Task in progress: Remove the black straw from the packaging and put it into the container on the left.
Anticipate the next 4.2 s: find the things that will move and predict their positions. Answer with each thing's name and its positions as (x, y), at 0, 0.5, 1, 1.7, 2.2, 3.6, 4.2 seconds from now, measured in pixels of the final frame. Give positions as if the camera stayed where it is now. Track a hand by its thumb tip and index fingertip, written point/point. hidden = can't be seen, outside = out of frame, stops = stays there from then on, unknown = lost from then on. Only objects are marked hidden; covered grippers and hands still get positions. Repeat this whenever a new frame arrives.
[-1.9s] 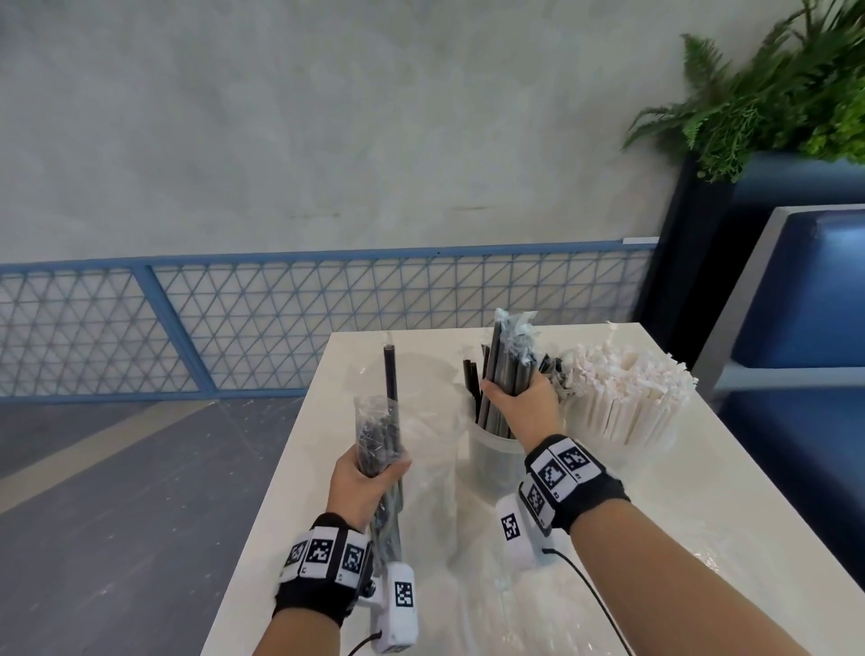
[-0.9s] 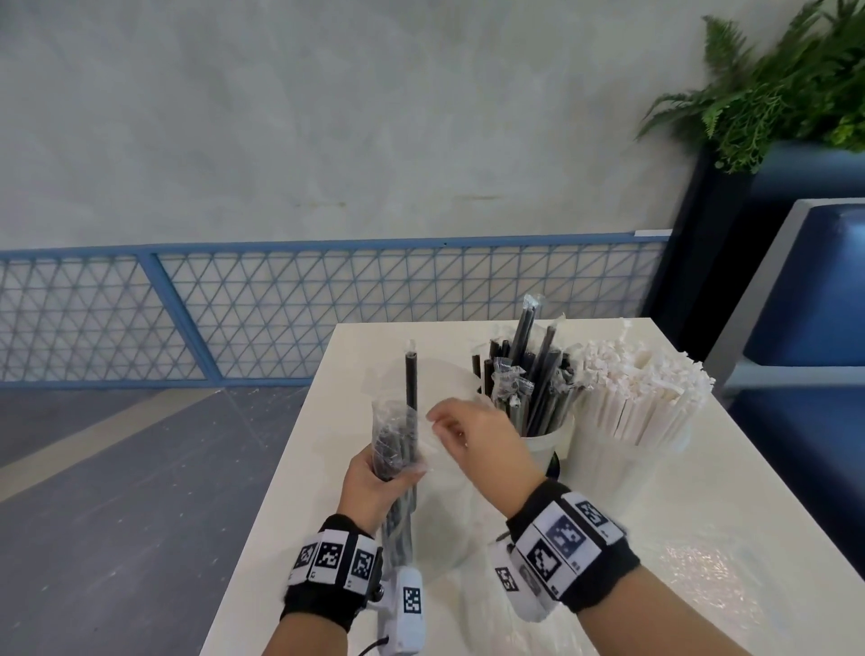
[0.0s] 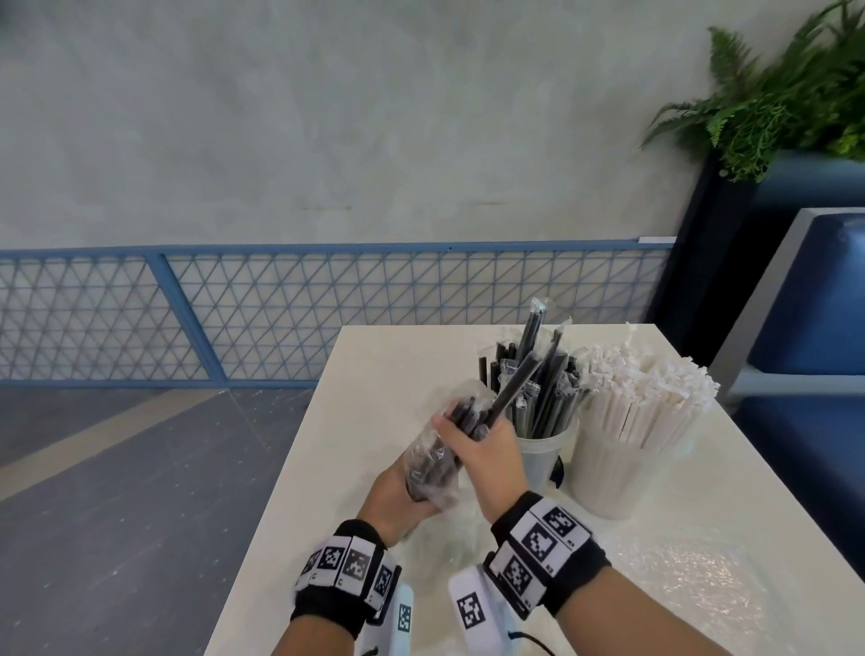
bunch of wrapped black straws: (462, 433) (507, 378) (563, 333) (530, 371) (524, 373) (525, 394) (525, 394)
clear plastic straw bag: (432, 463) (439, 455) (404, 438) (417, 434) (421, 431) (397, 448) (534, 542)
left hand: (459, 501)/(444, 446) (452, 485)/(445, 455) (405, 466)/(400, 449) (423, 455)/(412, 438) (436, 450)/(419, 433) (394, 427)/(395, 424) (509, 498)/(476, 469)
right hand: (434, 420)/(445, 419) (478, 369)/(475, 376) (544, 295)/(552, 286) (520, 349)/(528, 341) (509, 362)/(511, 344) (523, 494)/(543, 461) (636, 527)/(620, 517)

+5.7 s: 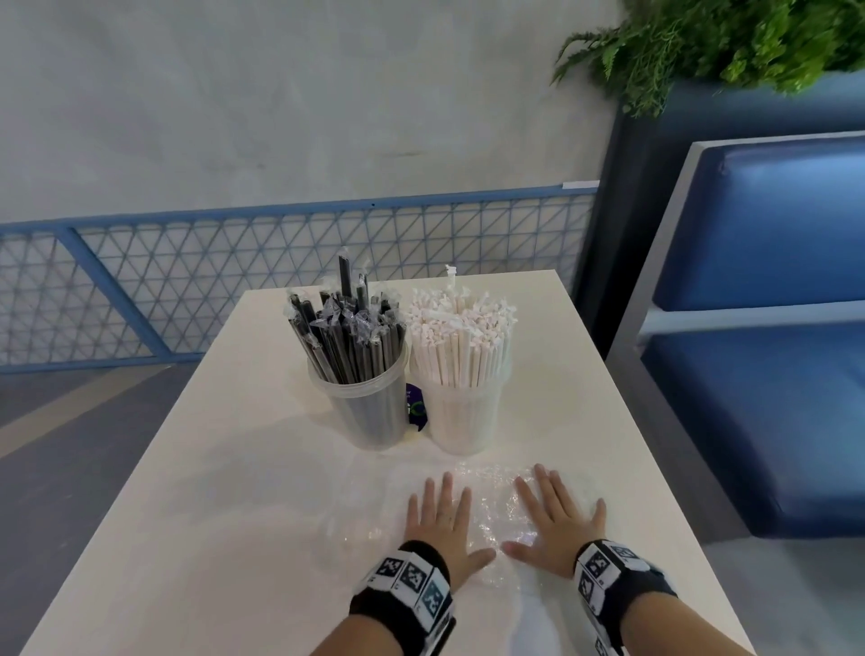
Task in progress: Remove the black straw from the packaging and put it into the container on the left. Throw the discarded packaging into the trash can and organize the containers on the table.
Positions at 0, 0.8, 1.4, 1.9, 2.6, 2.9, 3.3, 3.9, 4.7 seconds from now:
bunch of wrapped black straws: (353, 345) (353, 345) (353, 344) (344, 324) (341, 328) (347, 333) (335, 309) (333, 337) (333, 337)
clear plastic straw bag: (473, 517) (451, 534) (451, 534) (451, 534) (451, 534) (451, 534) (451, 534) (459, 521) (453, 540)
left hand: (489, 552)/(464, 486) (438, 496)/(415, 454) (332, 379)/(319, 327) (348, 344)/(338, 288) (348, 368)/(341, 271) (346, 366)/(335, 298) (339, 320)/(324, 265) (389, 418)/(386, 405) (394, 462)/(378, 426)
right hand: (501, 546)/(519, 479) (494, 541)/(510, 452) (328, 376)/(399, 316) (327, 327)/(355, 272) (314, 319)/(348, 266) (323, 346)/(362, 284) (319, 301)/(349, 249) (391, 417)/(384, 408) (457, 484)/(453, 488)

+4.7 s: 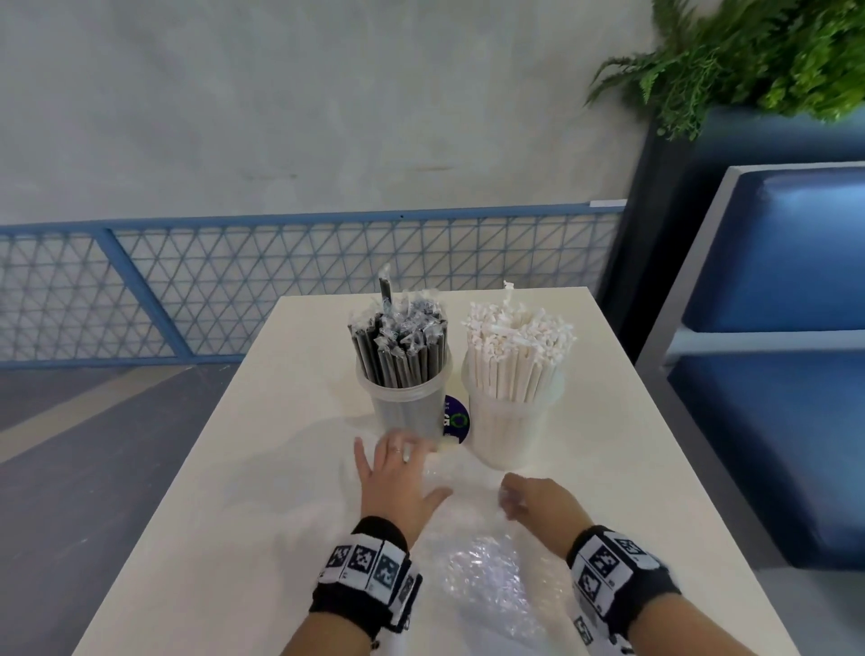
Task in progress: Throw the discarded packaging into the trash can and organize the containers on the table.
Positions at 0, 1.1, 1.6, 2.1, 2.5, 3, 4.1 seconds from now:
clear plastic straw bag: (487, 555) (478, 399) (654, 500) hidden hidden hidden outside
left hand: (449, 475)/(431, 437) (447, 500)/(442, 401) (607, 500)/(606, 501) unknown
right hand: (509, 499)/(505, 503) (541, 490)/(555, 403) (729, 594)/(767, 532) unknown

